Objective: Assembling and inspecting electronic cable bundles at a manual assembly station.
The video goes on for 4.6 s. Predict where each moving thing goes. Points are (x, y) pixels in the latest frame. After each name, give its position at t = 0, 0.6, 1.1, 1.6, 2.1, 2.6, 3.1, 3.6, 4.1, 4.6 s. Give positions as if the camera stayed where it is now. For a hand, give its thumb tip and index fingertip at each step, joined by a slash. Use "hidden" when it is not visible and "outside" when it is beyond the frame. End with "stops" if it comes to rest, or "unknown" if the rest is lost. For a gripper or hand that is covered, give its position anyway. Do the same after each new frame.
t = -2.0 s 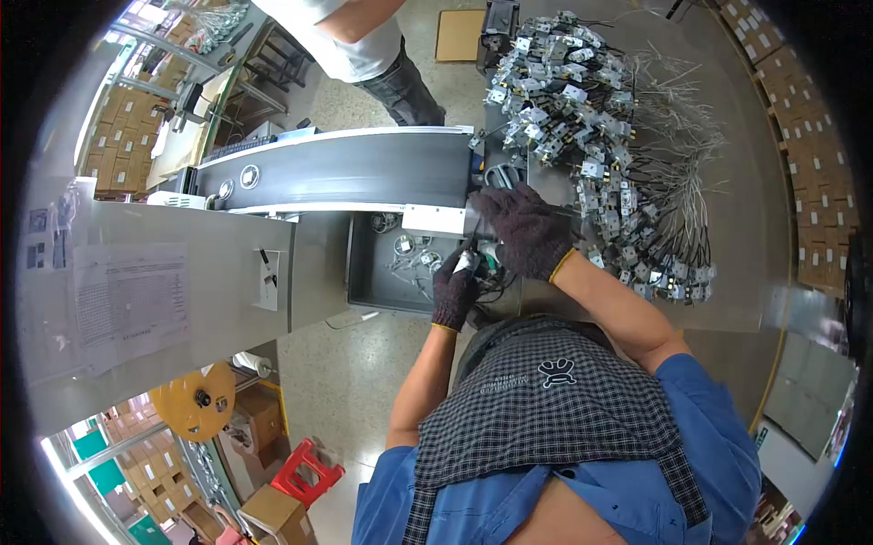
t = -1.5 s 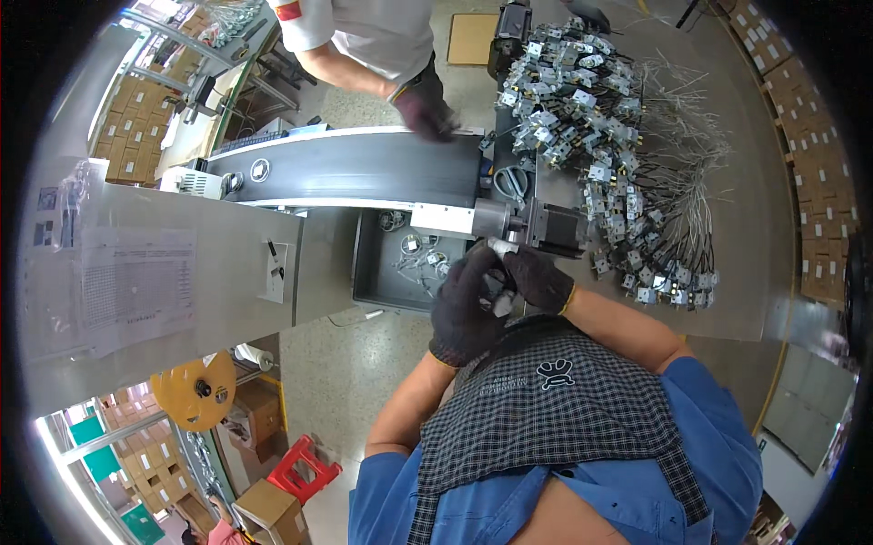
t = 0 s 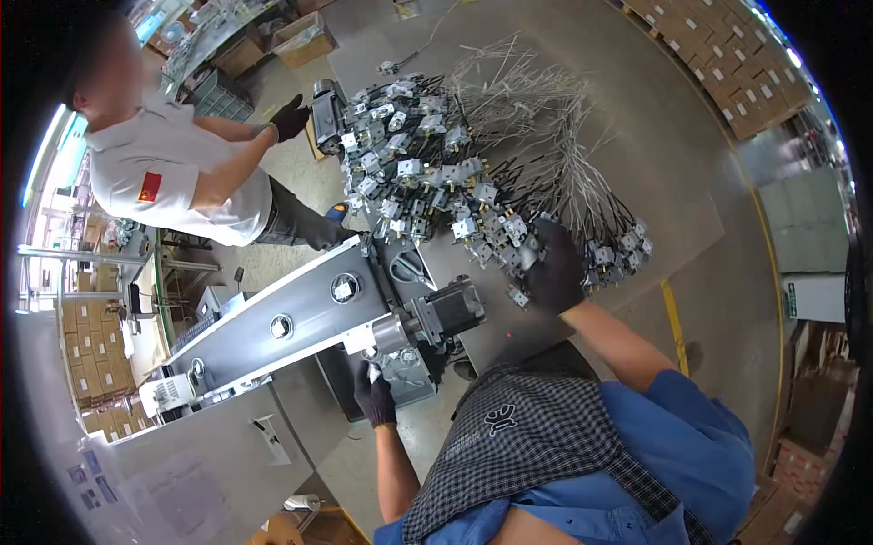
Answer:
metal thermostat with capillary wire: hidden (566, 292) (557, 385) (451, 388) (440, 468) (422, 420) (386, 384) (390, 437) (394, 423) (339, 313)
left hand: (379, 370)/(369, 358) (607, 430)/(597, 360) (495, 353)/(472, 304) (466, 376)/(463, 359) (470, 457)/(463, 449) (458, 403)/(450, 391) (419, 356)/(407, 336) (454, 398)/(405, 373) (463, 398)/(439, 371) (353, 304)/(341, 295)
right hand: (528, 257)/(538, 234) (602, 225)/(585, 232) (564, 301)/(540, 300) (470, 344)/(464, 351) (408, 353)/(409, 368) (422, 363)/(427, 377) (414, 335)/(377, 318) (410, 366)/(403, 365) (424, 354)/(416, 366) (422, 333)/(415, 318)

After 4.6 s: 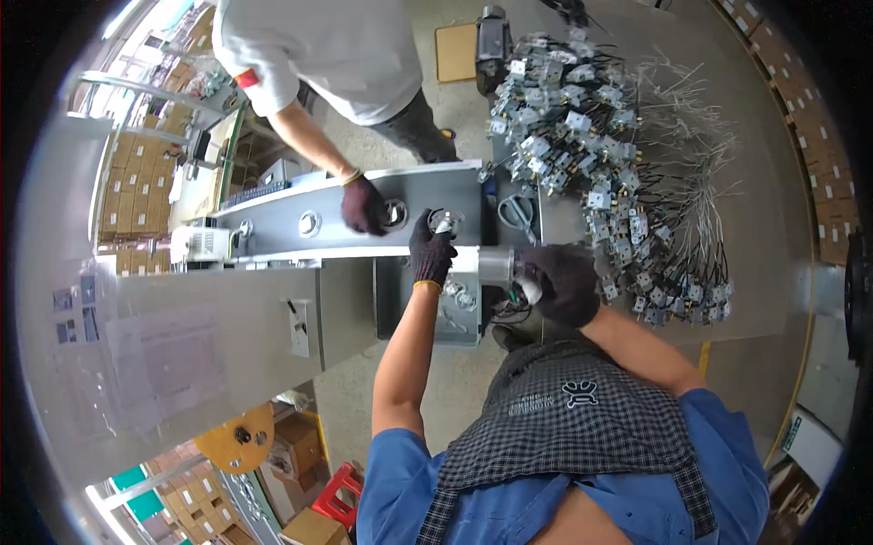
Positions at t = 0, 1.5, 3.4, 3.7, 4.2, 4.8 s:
metal thermostat with capillary wire: (443, 223) (238, 294) stops
metal thermostat with capillary wire: hidden (679, 245) (483, 403) (455, 414) (459, 417) (485, 361)
left hand: (445, 222)/(433, 210) (508, 312)/(506, 286) (495, 374)/(493, 370) (487, 385)/(484, 379) (474, 401)/(473, 409) (497, 332)/(496, 318)
right hand: (523, 278)/(525, 260) (650, 231)/(655, 231) (522, 338)/(520, 330) (491, 318)/(490, 335) (488, 320)/(484, 335) (506, 326)/(503, 321)

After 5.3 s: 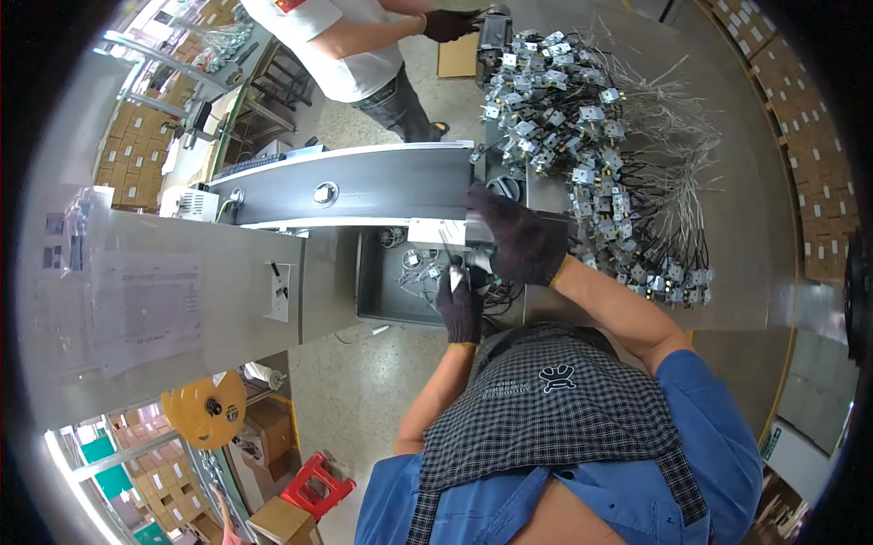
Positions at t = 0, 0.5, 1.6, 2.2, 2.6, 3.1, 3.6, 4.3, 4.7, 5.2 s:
metal thermostat with capillary wire: (471, 268) (484, 302) (421, 176) (239, 198) stops
metal thermostat with capillary wire: hidden hidden hidden hidden (600, 254) (487, 292) (470, 319) (451, 367) (442, 394) (443, 391)
left hand: (460, 274)/(464, 264) (502, 318)/(489, 285) (413, 197)/(391, 192) (461, 289)/(451, 263) (559, 304)/(554, 248) (488, 269)/(501, 264) (461, 298)/(475, 297) (457, 363)/(454, 363) (447, 393)/(447, 398) (452, 390)/(451, 396)
right hand: (481, 253)/(474, 201) (483, 274)/(473, 281) (565, 232)/(562, 216) (616, 237)/(625, 214) (600, 278)/(617, 257) (621, 280)/(637, 266) (560, 306)/(555, 292) (468, 261)/(462, 277) (463, 285)/(455, 296) (473, 281)/(465, 293)

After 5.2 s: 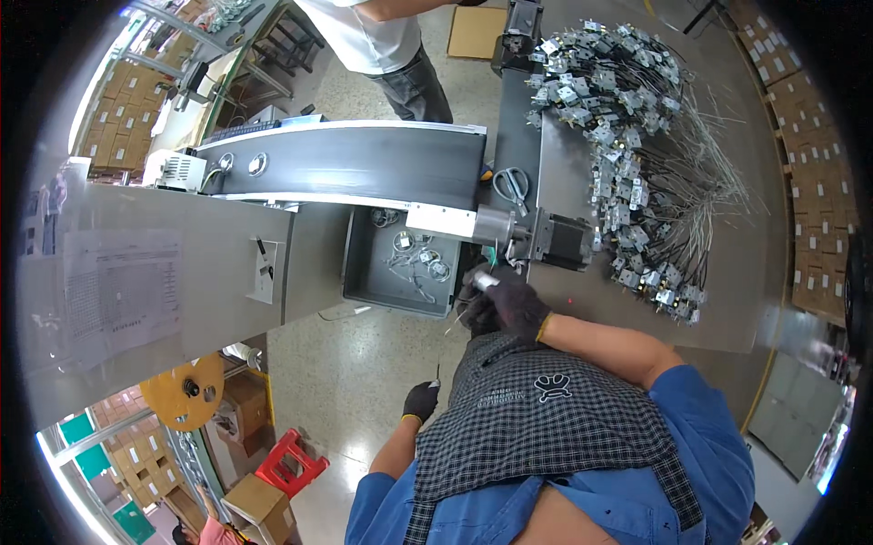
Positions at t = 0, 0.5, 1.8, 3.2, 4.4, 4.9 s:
metal thermostat with capillary wire: (434, 386) (441, 393) (497, 271) (490, 214) (338, 150) (338, 150)
metal thermostat with capillary wire: hidden hidden hidden hidden (570, 315) (526, 316)
left hand: (439, 382)/(437, 387) (443, 404)/(452, 393) (481, 265)/(476, 248) (465, 227)/(461, 199) (561, 325)/(566, 274) (532, 308)/(539, 305)
right hand: (481, 277)/(470, 287) (497, 253)/(481, 245) (505, 265)/(508, 229) (523, 249)/(511, 250) (571, 321)/(584, 293) (592, 296)/(571, 300)

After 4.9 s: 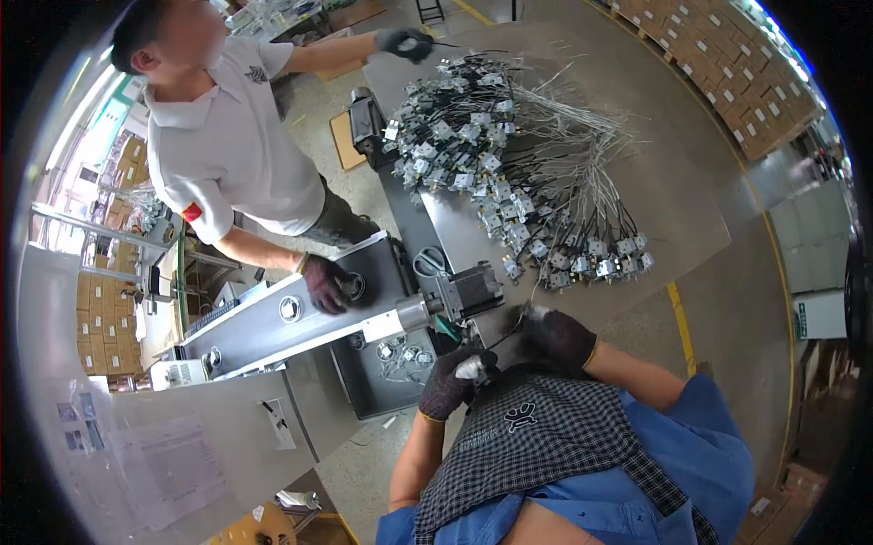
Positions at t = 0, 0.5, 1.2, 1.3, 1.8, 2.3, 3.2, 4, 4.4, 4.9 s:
metal thermostat with capillary wire: (482, 365) (427, 405) (426, 432) (422, 407) (362, 357) (355, 396) (320, 415) (353, 410) (358, 398) (357, 385)
left hand: (481, 358)/(490, 351) (464, 400)/(456, 383) (467, 426)/(469, 429) (465, 401)/(468, 400) (441, 338)/(439, 325) (439, 370)/(427, 356) (443, 367)/(424, 344) (459, 361)/(447, 348) (464, 360)/(453, 346) (462, 358)/(459, 347)
right hand: (527, 317)/(513, 331) (452, 356)/(453, 366) (442, 362)/(444, 378) (441, 359)/(445, 366) (434, 320)/(415, 296) (427, 361)/(404, 304) (430, 305)/(401, 299) (434, 348)/(409, 307) (445, 325)/(416, 318) (436, 323)/(423, 288)

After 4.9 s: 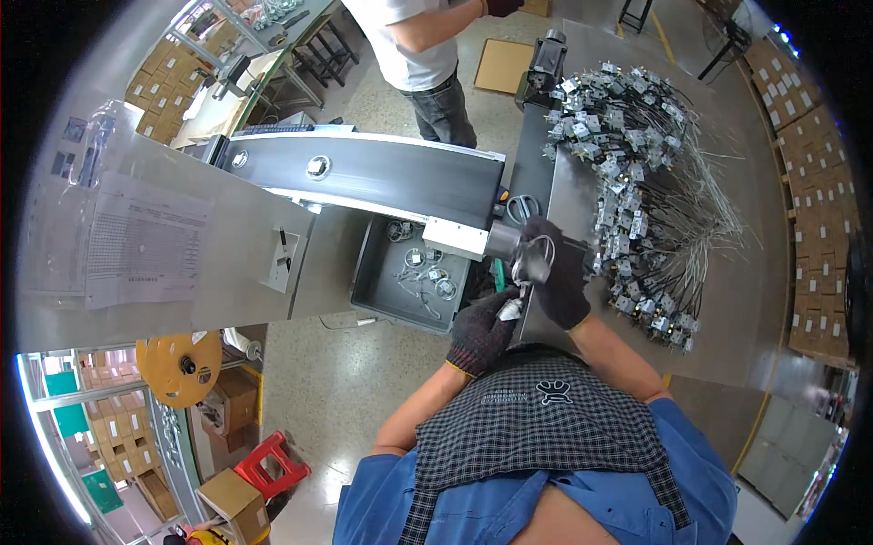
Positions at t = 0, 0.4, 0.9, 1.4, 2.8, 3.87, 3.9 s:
metal thermostat with capillary wire: (532, 263) (540, 269) (528, 285) (532, 98) (606, 120) stops
left hand: (517, 309)/(516, 296) (520, 323)/(512, 276) (524, 326)/(515, 287) (469, 204)/(473, 201) (507, 303)/(502, 284) (474, 327)/(492, 308) (463, 332)/(483, 310)
right hand: (523, 263)/(534, 224) (513, 255)/(511, 236) (509, 272)/(495, 291) (542, 255)/(544, 239) (582, 273)/(591, 256) (631, 299)/(640, 290) (620, 305)/(628, 296)

